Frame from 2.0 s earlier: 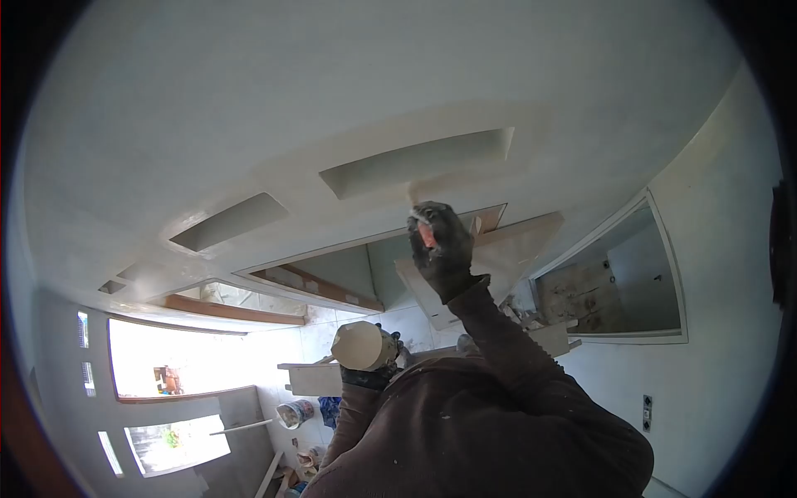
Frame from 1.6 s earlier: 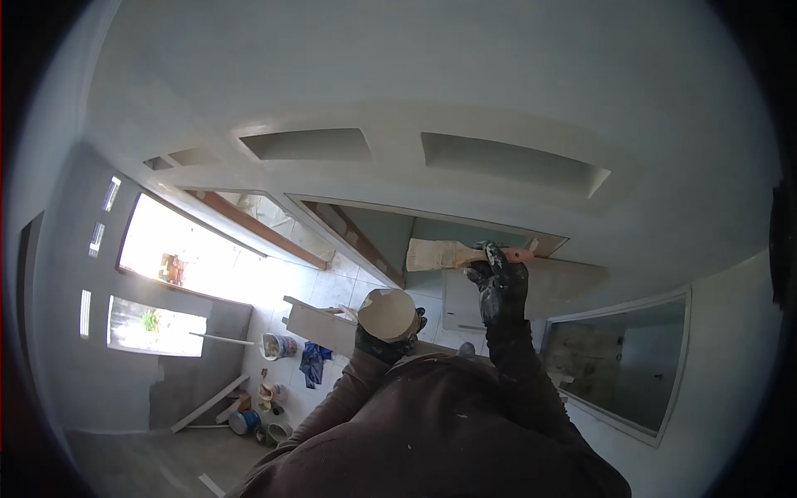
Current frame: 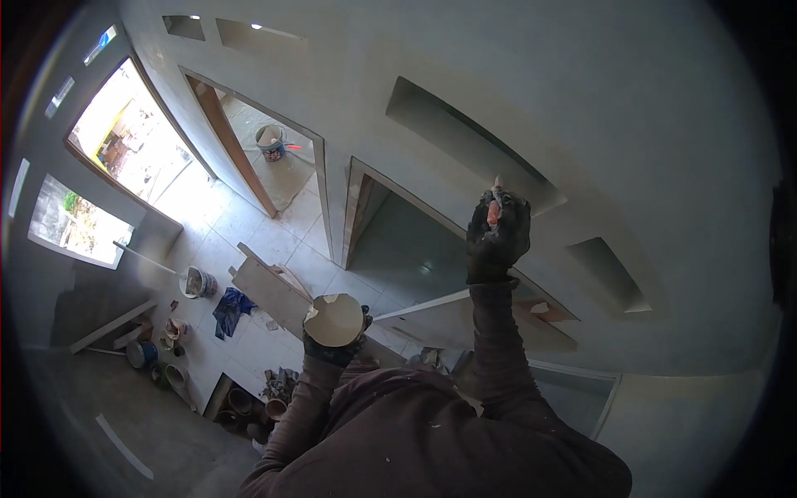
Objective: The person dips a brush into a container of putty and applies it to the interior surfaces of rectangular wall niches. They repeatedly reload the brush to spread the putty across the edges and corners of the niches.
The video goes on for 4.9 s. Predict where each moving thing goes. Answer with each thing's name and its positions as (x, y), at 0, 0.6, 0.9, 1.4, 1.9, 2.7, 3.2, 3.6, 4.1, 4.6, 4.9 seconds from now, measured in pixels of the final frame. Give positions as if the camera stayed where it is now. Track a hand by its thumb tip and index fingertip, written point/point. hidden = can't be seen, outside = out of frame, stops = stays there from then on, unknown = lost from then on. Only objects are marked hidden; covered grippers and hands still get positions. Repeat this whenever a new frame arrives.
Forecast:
paint brush with orange-tipped wooden handle: (497, 198) (394, 145) (437, 133) (451, 138) (487, 184) (308, 326) (321, 321) (329, 313) (375, 281) (415, 274) (433, 276)
small round putty container: (335, 321) (266, 299) (283, 306) (291, 314) (299, 313) (310, 323) (315, 330) (312, 335) (300, 335) (352, 301) (399, 285)
left hand: (343, 318)/(352, 303) (297, 312)/(281, 285) (313, 311)/(300, 288) (320, 311)/(306, 292) (282, 304)/(306, 288) (305, 318)/(316, 293) (343, 338)/(326, 310) (340, 339)/(329, 308) (340, 331)/(323, 321) (419, 297)/(401, 266) (472, 288)/(463, 259)
right hand: (489, 200)/(497, 188) (389, 155)/(401, 142) (454, 134)/(454, 135) (465, 133)/(468, 137) (494, 175)/(496, 179) (314, 332)/(310, 317) (321, 321)/(322, 309) (329, 305)/(328, 297) (392, 261)/(388, 256) (438, 259)/(426, 259) (458, 270)/(449, 267)

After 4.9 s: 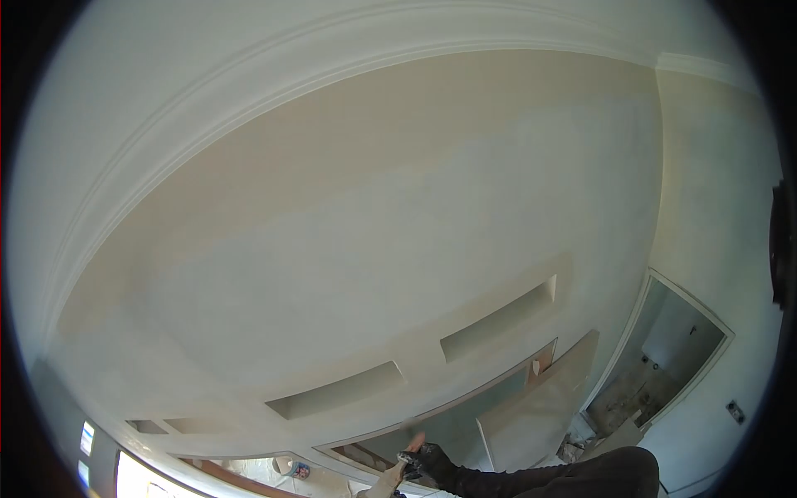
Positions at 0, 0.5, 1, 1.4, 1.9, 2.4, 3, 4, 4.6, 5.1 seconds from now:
paint brush with orange-tipped wooden handle: (397, 469) (370, 467) (343, 482) (356, 477) (383, 479) (356, 493) (300, 491) (225, 457) (214, 460) (201, 444)
small round putty container: (371, 494) (347, 489) (332, 485) (321, 481) (342, 480) (305, 490) outside outside outside outside
left hand: (413, 457)/(394, 449) (389, 460)/(377, 450) (364, 488)/(356, 483) (369, 478)/(358, 469) (401, 482)/(396, 469) outside/(323, 488) outside outside outside outside
right hand: (405, 453)/(402, 455) (383, 453)/(382, 454) (361, 471)/(362, 473) (379, 470)/(378, 470) (410, 474)/(405, 473) (374, 490)/(368, 489) (311, 486)/(303, 485) (230, 455)/(231, 452) (222, 461)/(219, 456) (205, 446)/(206, 441)

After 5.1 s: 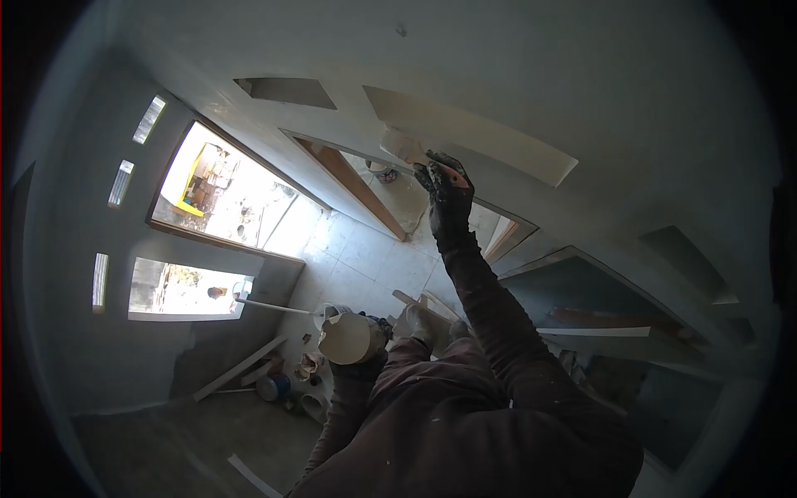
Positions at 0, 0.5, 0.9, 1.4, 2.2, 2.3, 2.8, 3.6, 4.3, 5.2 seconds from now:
paint brush with orange-tipped wooden handle: (421, 158) (428, 154) (434, 180) (446, 152) (446, 145) (438, 143) (413, 126) (389, 155) (411, 85) (414, 102)
small round putty container: (350, 339) (340, 321) (346, 316) (349, 333) (408, 285) (413, 280) (420, 262) (416, 263) (421, 256) (418, 255)
left hand: (387, 334)/(373, 316) (372, 320)/(360, 303) (382, 316)/(364, 293) (380, 334)/(371, 318) (429, 290)/(428, 278) (432, 283)/(430, 276) (434, 269)/(433, 261) (424, 266)/(427, 254) (408, 254)/(426, 247) (404, 253)/(423, 247)
right hand: (434, 167)/(434, 155) (441, 168)/(439, 157) (457, 196)/(454, 180) (463, 178)/(465, 158) (456, 171)/(456, 156) (448, 158)/(448, 144) (419, 127)/(424, 128) (395, 158)/(404, 148) (409, 83)/(423, 80) (414, 97)/(425, 96)

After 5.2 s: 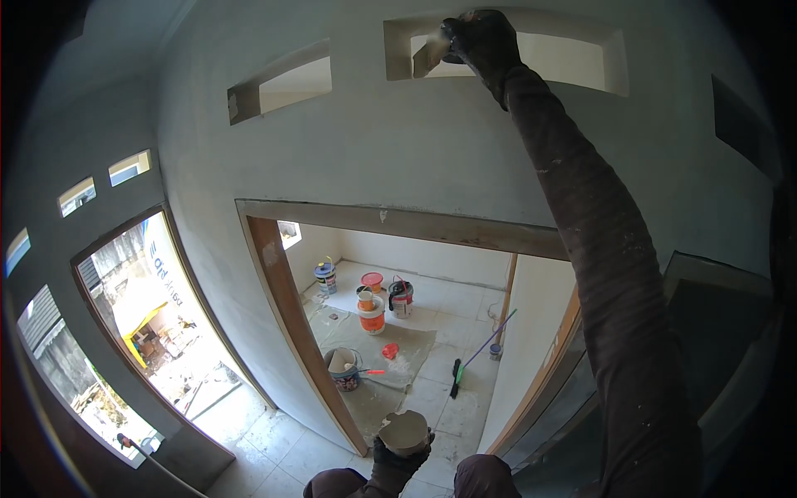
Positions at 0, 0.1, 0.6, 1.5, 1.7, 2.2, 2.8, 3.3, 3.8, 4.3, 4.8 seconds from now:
paint brush with orange-tipped wooden handle: (436, 49) (432, 49) (416, 37) (408, 52) (422, 43) (437, 40) (423, 39) (424, 39) (424, 45) (439, 41) (420, 41)
right hand: (440, 27)/(450, 40) (439, 27)/(447, 37) (436, 8)/(440, 22) (404, 65)/(409, 50) (416, 63)/(422, 43) (441, 29)/(449, 41) (436, 48)/(432, 35) (429, 39)/(432, 33) (431, 39)/(429, 31) (446, 17)/(447, 22) (444, 5)/(444, 11)

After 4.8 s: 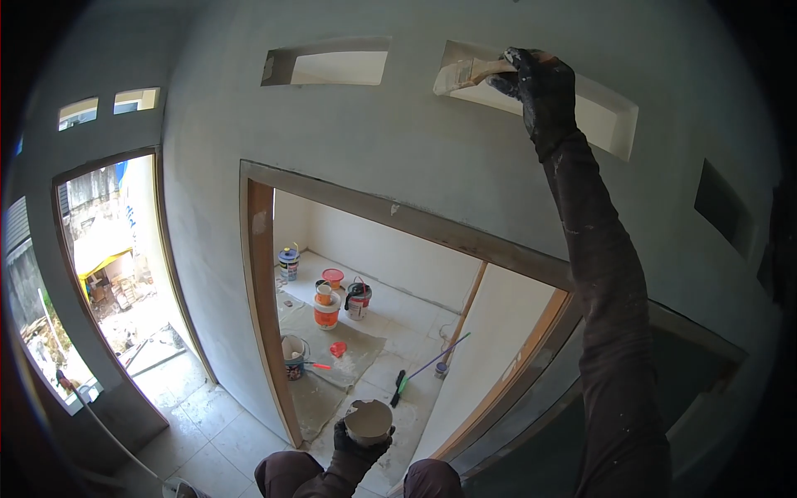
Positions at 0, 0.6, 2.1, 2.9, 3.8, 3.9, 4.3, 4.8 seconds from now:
paint brush with orange-tipped wooden handle: (482, 71) (463, 67) (467, 94) (467, 75) (458, 71) (459, 71) (466, 84) (458, 74)
small round putty container: (367, 423) (386, 414) stops
left hand: (340, 420)/(373, 413) (360, 410)/(389, 403) stops
right hand: (513, 51)/(509, 54) (472, 81)/(464, 67) (477, 105)/(473, 88) (469, 83)/(472, 75) (459, 80)/(462, 69) (457, 80)/(460, 66) (464, 85)/(467, 78) (466, 91)/(467, 85)

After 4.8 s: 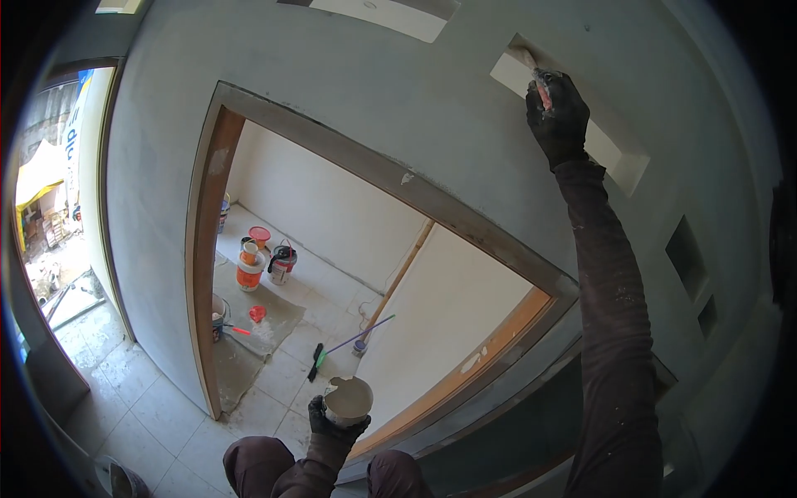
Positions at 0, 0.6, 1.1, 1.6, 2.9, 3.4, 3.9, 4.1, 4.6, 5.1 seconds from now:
paint brush with orange-tipped wooden handle: (534, 71) (542, 86) (569, 74) (531, 78) (431, 386) (413, 414) (426, 396) (400, 403) (389, 419) (387, 414)
small round putty container: (347, 402) (343, 402) (339, 400) (345, 402) (360, 409) (365, 414) (344, 397) (340, 398) (334, 387) (331, 389)
left hand: (319, 397)/(345, 390) (316, 398)/(343, 390) (312, 396)/(341, 389) (320, 398)/(346, 391) (352, 407)/(365, 398) (358, 411)/(363, 403) (333, 396)/(357, 393) (331, 399)/(348, 395) (337, 396)/(334, 386) (367, 411)/(349, 396)
right hand: (533, 89)/(540, 85) (536, 101)/(546, 90) (581, 77)/(585, 83) (542, 70)/(542, 78) (462, 382)/(454, 380) (444, 407)/(439, 404) (442, 405)/(445, 398) (417, 415)/(418, 407) (406, 439)/(407, 428) (401, 427)/(404, 419)

